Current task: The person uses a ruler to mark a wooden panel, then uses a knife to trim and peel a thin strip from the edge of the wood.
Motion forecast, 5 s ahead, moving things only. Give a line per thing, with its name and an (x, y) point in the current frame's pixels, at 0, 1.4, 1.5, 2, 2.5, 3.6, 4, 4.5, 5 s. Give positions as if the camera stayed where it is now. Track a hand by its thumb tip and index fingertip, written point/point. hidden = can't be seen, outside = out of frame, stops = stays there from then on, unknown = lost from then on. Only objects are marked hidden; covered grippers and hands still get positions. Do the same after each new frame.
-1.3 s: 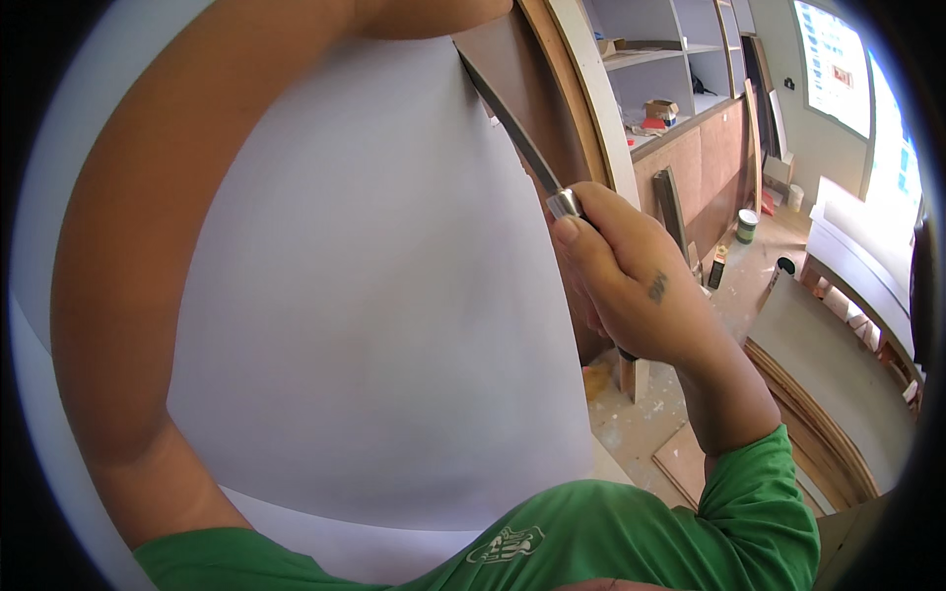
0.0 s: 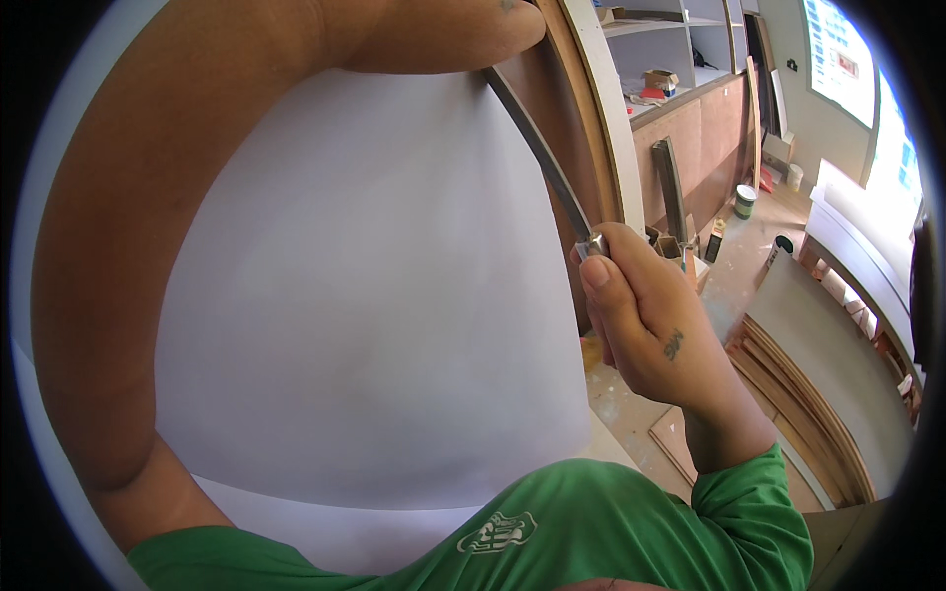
metal file with black handle: (569, 204) (577, 187) (583, 214) (604, 215) (659, 227) (690, 215) stops
left hand: (498, 18)/(406, 32) outside outside outside/(481, 8) (481, 39)/(454, 32) (513, 61)/(483, 64) (567, 39)/(528, 38) (486, 30)/(453, 27) (502, 31)/(473, 44)
right hand: (584, 260)/(604, 283) (604, 250)/(619, 280) (608, 272)/(621, 301) (632, 282)/(627, 298) (675, 273)/(654, 289) (703, 251)/(681, 268) stops

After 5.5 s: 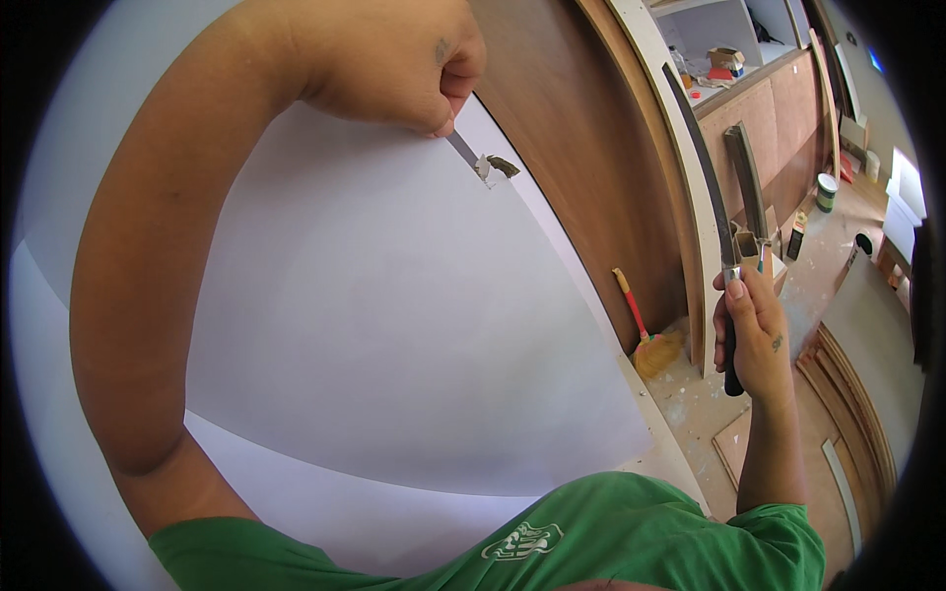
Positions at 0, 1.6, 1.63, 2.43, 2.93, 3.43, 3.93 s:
metal file with black handle: (724, 232) (600, 272) (596, 277) (597, 283) (575, 274) (658, 277) (545, 224)
left hand: (416, 124)/(414, 128) (453, 74)/(494, 66) (449, 85)/(499, 75) (478, 140)/(439, 161) (481, 121)/(424, 132) (467, 157)/(491, 153) (390, 9)/(418, 21)
right hand: (736, 275)/(718, 290) (632, 355)/(627, 347) (624, 358)/(621, 350) (606, 351)/(619, 349) (582, 331)/(602, 335) (658, 353)/(651, 352) (575, 324)/(567, 227)

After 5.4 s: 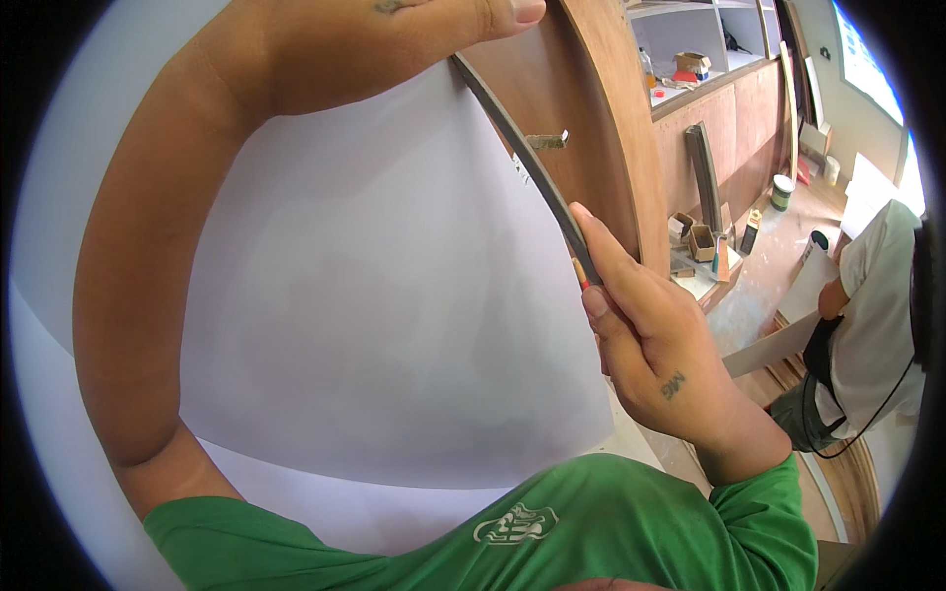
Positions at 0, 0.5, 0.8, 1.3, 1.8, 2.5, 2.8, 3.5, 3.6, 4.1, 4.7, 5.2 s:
metal file with black handle: (563, 217) (576, 215) (572, 208) (596, 182) (585, 172) (583, 155) (581, 166) (555, 181) (567, 193) (578, 235) (620, 232) (584, 219)
left hand: (572, 25)/(427, 62) (568, 47)/(452, 60) (543, 12)/(446, 14) outside outside outside outside outside outside (610, 46)/(512, 22) (650, 39)/outside (577, 47)/(495, 38)
right hand: (589, 307)/(580, 214) (598, 271)/(582, 197) (590, 243)/(571, 170) (632, 257)/(596, 146) (610, 211)/(569, 119) (604, 200)/(568, 111) (599, 202)/(556, 107) (565, 206)/(542, 134) (582, 224)/(554, 152) (597, 280)/(577, 193) (658, 309)/(630, 209) (596, 245)/(576, 174)

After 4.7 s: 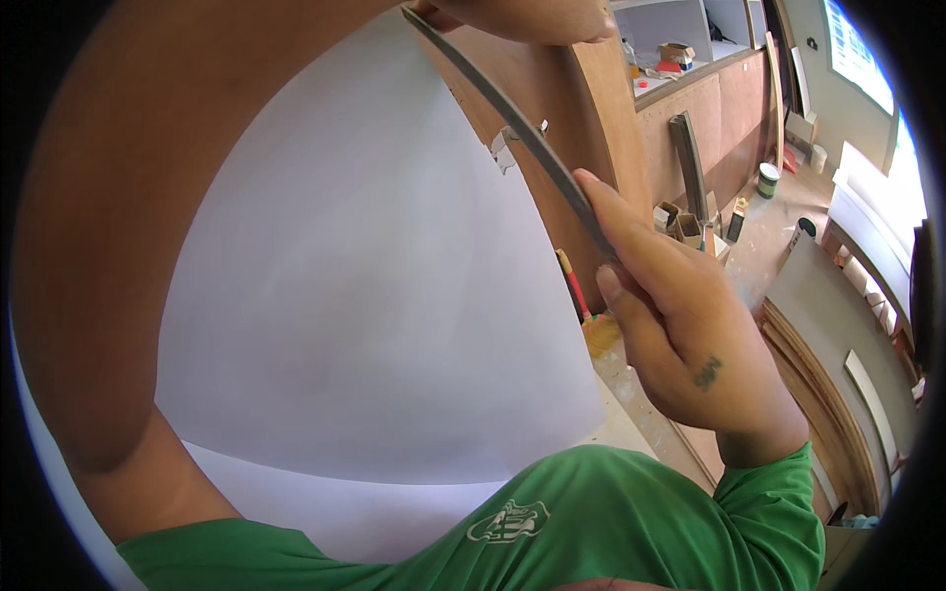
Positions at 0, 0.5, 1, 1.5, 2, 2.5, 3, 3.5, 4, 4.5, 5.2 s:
metal file with black handle: (578, 202) (546, 197) (691, 182) (561, 231) (560, 233) (551, 225) (565, 228) (542, 232) (539, 220) (536, 227) (578, 198)
left hand: (594, 12)/outside (528, 29)/(454, 29) (450, 98)/(445, 105) (437, 63)/(468, 64) (502, 108)/(459, 120) (495, 97)/(442, 120) (476, 102)/(495, 69) (491, 109)/(453, 118) (499, 93)/(488, 69) (479, 104)/(495, 57) (455, 95)/(478, 51)
right hand: (623, 279)/(586, 180) (559, 221)/(537, 154) (684, 230)/(673, 187) (593, 304)/(576, 233) (587, 299)/(577, 268) (563, 274)/(571, 268) (586, 288)/(583, 273) (565, 289)/(562, 273) (556, 252)/(543, 240) (550, 263)/(552, 263) (587, 251)/(577, 239)

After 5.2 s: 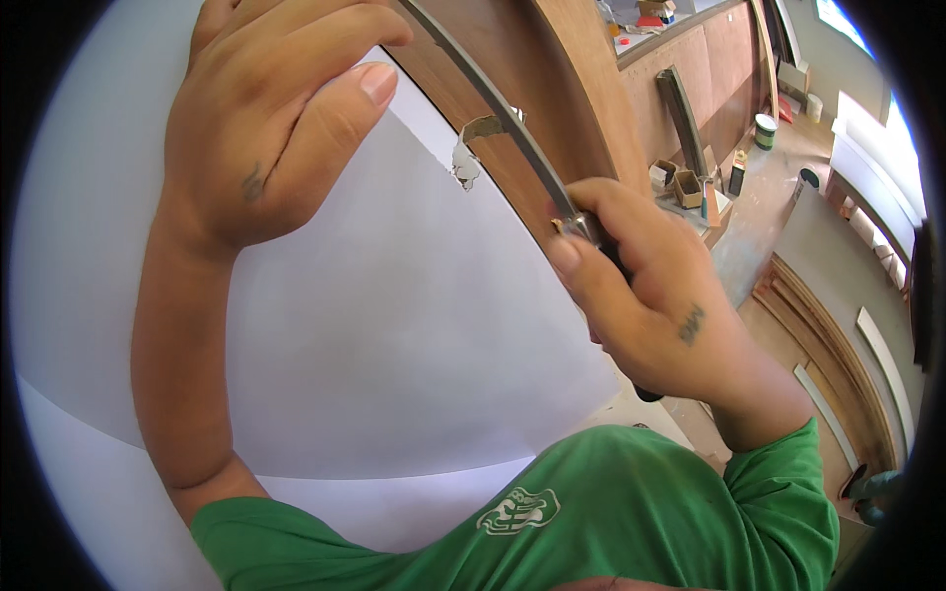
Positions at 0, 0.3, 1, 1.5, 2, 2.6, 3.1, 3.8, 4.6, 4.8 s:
metal file with black handle: (548, 179) (528, 243) (509, 240) (489, 203) (470, 191) (654, 171) (647, 184) (645, 184) (623, 140) (539, 209)
left hand: (359, 84)/(393, 24) (312, 62)/(364, 7) (301, 89)/outside (352, 64)/outside (356, 63)/outside (420, 191)/(427, 168) (433, 181)/(437, 175) (367, 83)/(358, 84) (438, 335)/(468, 307) (462, 373)/(445, 350)
right hand: (565, 244)/(554, 228) (575, 323)/(551, 279) (554, 316)/(533, 272) (527, 273)/(514, 245) (499, 239)/(510, 234) (663, 218)/(643, 215) (656, 228)/(636, 223) (658, 230)/(638, 224) (663, 210)/(610, 164) (587, 285)/(567, 247)

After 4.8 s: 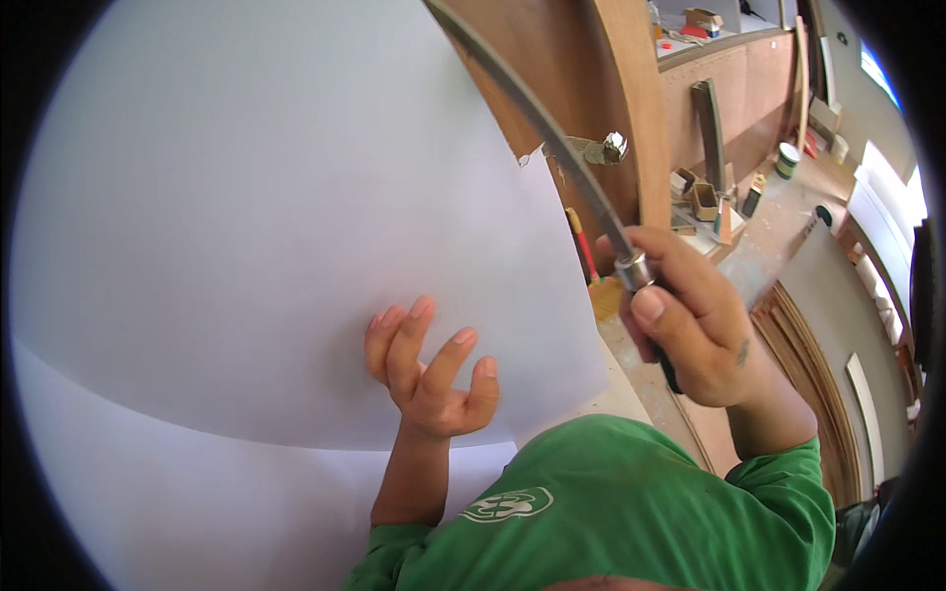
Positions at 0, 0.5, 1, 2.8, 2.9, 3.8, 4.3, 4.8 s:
metal file with black handle: (597, 202) (590, 254) (583, 273) (588, 270) (590, 286) (587, 257) (623, 218) (682, 203)
left hand: (478, 359)/(467, 334) (482, 360)/(477, 339) (474, 362)/(470, 342) (470, 368)/(463, 346) (470, 369)/(463, 346) (468, 371)/(461, 349) (474, 364)/(482, 339) (487, 204)/(512, 180)
right hand: (638, 292)/(616, 247) (596, 300)/(599, 295) (589, 319)/(601, 317) (602, 345)/(627, 364) (599, 347)/(624, 366) (593, 322)/(621, 342) (631, 274)/(624, 276) (680, 247)/(662, 226)

